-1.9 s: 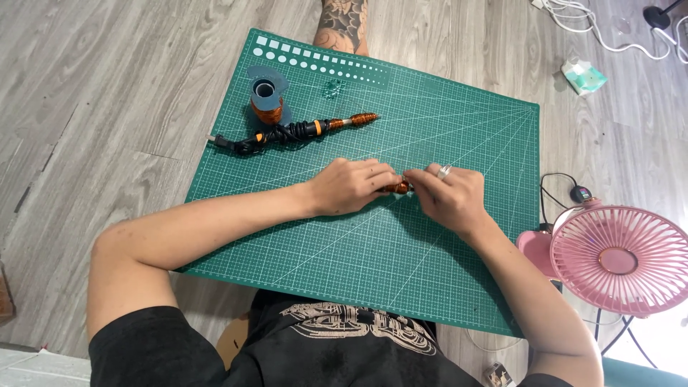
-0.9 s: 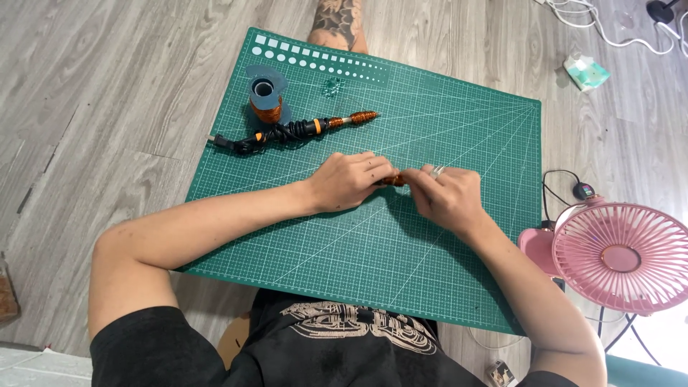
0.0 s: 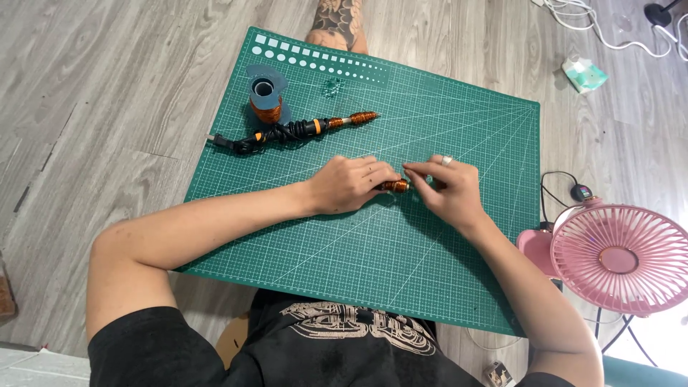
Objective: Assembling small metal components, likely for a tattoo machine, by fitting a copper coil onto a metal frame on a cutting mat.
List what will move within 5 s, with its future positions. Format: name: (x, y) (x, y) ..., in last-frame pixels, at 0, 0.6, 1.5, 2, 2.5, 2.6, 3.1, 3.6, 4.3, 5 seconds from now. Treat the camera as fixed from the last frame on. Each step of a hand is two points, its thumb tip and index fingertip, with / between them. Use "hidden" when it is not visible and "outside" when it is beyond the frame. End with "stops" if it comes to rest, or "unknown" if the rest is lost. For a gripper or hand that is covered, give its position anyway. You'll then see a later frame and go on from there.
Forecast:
dark-handled tool with copper coil: (388, 186) (389, 185) (390, 186) (383, 168) (393, 183) (394, 176) (396, 170) (400, 185) (399, 184) (401, 200)
left hand: (388, 186)/(394, 177) (388, 186)/(391, 177) (384, 184)/(392, 179) (385, 173)/(388, 160) (373, 180)/(398, 177) (378, 173)/(400, 169) (383, 167)/(399, 162) (386, 175)/(405, 177) (384, 172)/(402, 176) (388, 187)/(406, 193)
right hand: (411, 169)/(408, 169) (415, 173)/(407, 176) (417, 168)/(414, 171) (404, 179)/(399, 184) (410, 166)/(406, 165) (413, 174)/(404, 168) (416, 174)/(410, 173) (413, 169)/(410, 164) (421, 164)/(418, 153) (419, 187)/(413, 169)

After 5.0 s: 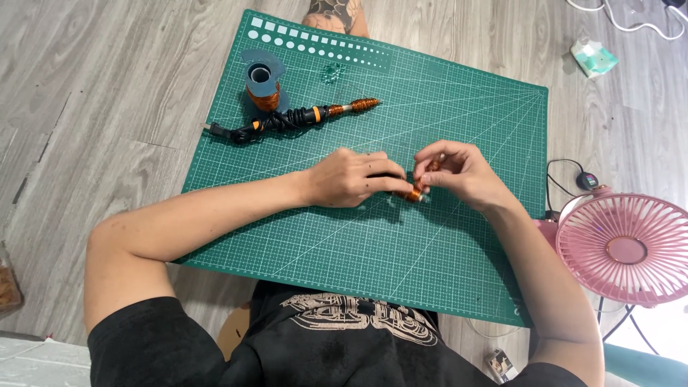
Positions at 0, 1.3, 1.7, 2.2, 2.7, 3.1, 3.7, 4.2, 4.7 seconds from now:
dark-handled tool with copper coil: (403, 192) (401, 201) (404, 194) (403, 195) (398, 185) (399, 186) (404, 190) (400, 186) (392, 177)
small bundle of thin copper wire: (433, 164) hidden hidden (448, 179) (428, 168) (427, 166) (449, 180) (453, 180) hidden
left hand: (390, 179)/(409, 186) (391, 191)/(410, 196) (389, 180)/(411, 187) (389, 181)/(410, 189) (389, 176)/(406, 178) (388, 177)/(407, 180) (390, 176)/(411, 185) (389, 176)/(409, 179) (389, 184)/(410, 167)
right hand: (423, 179)/(416, 160) (416, 170)/(418, 167) (420, 165)/(424, 158) (417, 165)/(421, 163) (419, 170)/(426, 159) (421, 173)/(418, 154) (419, 167)/(416, 166) (420, 169)/(416, 171) (423, 183)/(419, 175)

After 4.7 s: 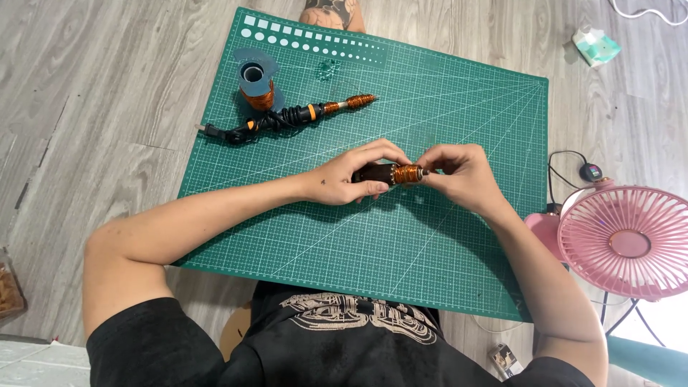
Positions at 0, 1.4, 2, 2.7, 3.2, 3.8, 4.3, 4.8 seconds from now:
dark-handled tool with copper coil: (389, 174) (388, 160) (385, 151) (382, 144) (383, 147) (383, 144) (382, 160) (392, 178)
left hand: (387, 181)/(407, 163) (383, 164)/(403, 149) (379, 157)/(397, 138) (377, 151)/(393, 128) (379, 154)/(395, 133) (379, 153)/(391, 127) (381, 170)/(395, 148) (384, 182)/(401, 169)
right hand: (421, 180)/(417, 171) (429, 152)/(433, 153) (414, 157)/(450, 115) (416, 157)/(433, 115) (414, 164)/(434, 141) (413, 161)/(406, 156) (408, 175)/(404, 182) (425, 156)/(414, 159)

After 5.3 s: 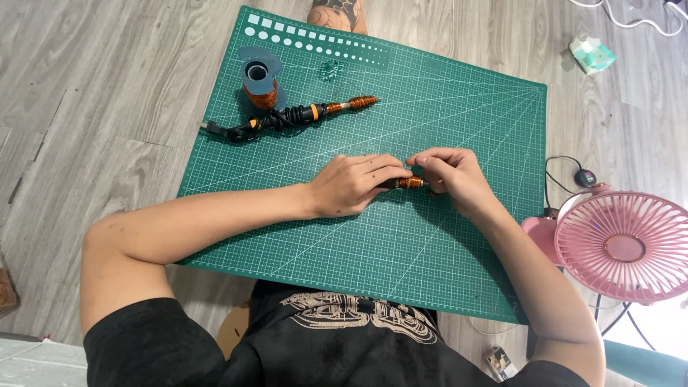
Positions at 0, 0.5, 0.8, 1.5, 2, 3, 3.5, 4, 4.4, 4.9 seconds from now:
dark-handled tool with copper coil: (397, 183) (385, 157) (388, 170) (391, 168) (393, 181) (396, 192) (383, 153) (384, 153) (395, 185) (381, 151)
left hand: (388, 183)/(405, 173) (383, 166)/(396, 145) (384, 176)/(400, 160) (386, 174)/(404, 160) (386, 183)/(402, 170) (386, 188)/(410, 181) (382, 165)/(397, 140) (378, 163)/(395, 139) (386, 185)/(403, 175) (378, 161)/(393, 139)
right hand: (422, 159)/(410, 161) (405, 174)/(402, 175) (413, 169)/(411, 168) (413, 167)/(409, 169) (419, 158)/(418, 160) (437, 146)/(429, 147) (418, 161)/(422, 158) (417, 172)/(407, 176) (419, 157)/(419, 159) (406, 173)/(402, 175)

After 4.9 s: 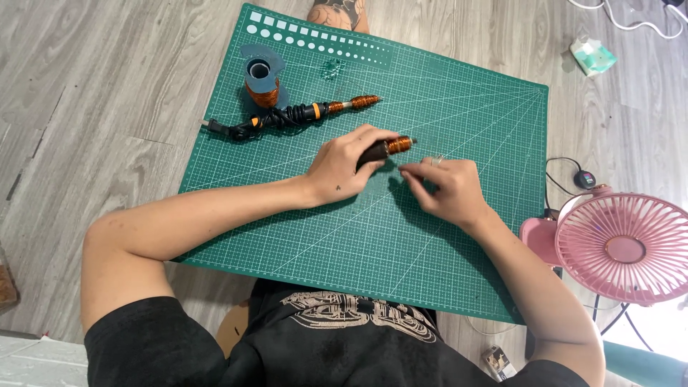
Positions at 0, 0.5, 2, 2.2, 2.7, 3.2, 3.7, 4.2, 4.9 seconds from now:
dark-handled tool with copper coil: (384, 148) (393, 181) (402, 181) stops
left hand: (380, 159)/(396, 137) (388, 179)/(408, 171) (390, 172)/(410, 173) (390, 171)/(409, 173) (387, 173)/(408, 175) (388, 175)/(408, 175) (391, 175)/(410, 176) stops
right hand: (408, 171)/(405, 173) (414, 168)/(417, 166) (426, 160)/(422, 153) (427, 160)/(419, 151) (434, 164)/(424, 154) (424, 172)/(419, 158) (420, 164)/(423, 164) (436, 159)/(430, 151) (428, 166)/(421, 158)

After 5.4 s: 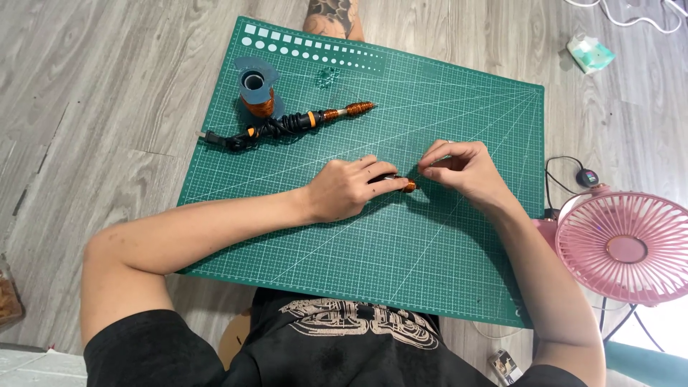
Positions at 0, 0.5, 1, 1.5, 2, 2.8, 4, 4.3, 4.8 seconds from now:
dark-handled tool with copper coil: (398, 184) (397, 181) (401, 188) (388, 175) (383, 151) (392, 182) (390, 176) (378, 150) (390, 182)
left hand: (386, 178)/(404, 179) (383, 175)/(402, 177) (392, 186)/(411, 188) (386, 185)/(405, 169) (381, 161)/(397, 134) (386, 190)/(401, 173) (390, 188)/(406, 165) (380, 163)/(389, 136) (382, 184)/(400, 172)
right hand: (425, 172)/(421, 164) (426, 178)/(424, 169) (433, 182)/(421, 181) (426, 182)/(422, 173) (420, 173)/(409, 176) (437, 163)/(414, 157) (427, 160)/(416, 165) (422, 171)/(401, 164) (422, 162)/(409, 166)

